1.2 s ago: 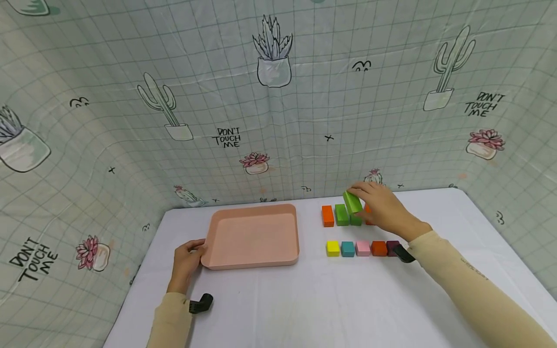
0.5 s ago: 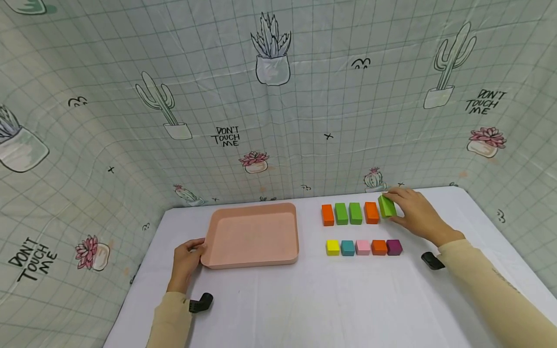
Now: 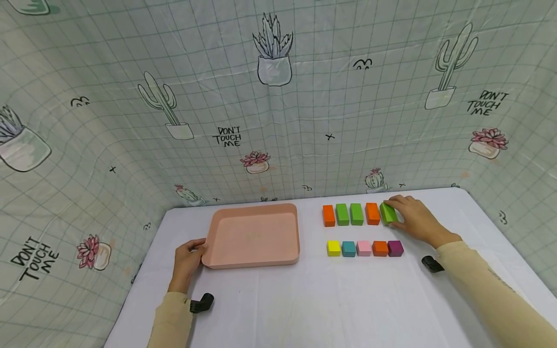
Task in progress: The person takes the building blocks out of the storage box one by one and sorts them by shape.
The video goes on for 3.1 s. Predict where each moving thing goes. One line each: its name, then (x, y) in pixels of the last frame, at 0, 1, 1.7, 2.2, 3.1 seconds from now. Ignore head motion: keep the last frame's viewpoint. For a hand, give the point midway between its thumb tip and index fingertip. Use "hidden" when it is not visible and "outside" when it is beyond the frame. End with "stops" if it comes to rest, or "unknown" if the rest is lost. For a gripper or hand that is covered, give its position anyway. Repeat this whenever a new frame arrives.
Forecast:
right hand: (387, 214) (386, 215) (386, 215) (392, 216) (415, 233)

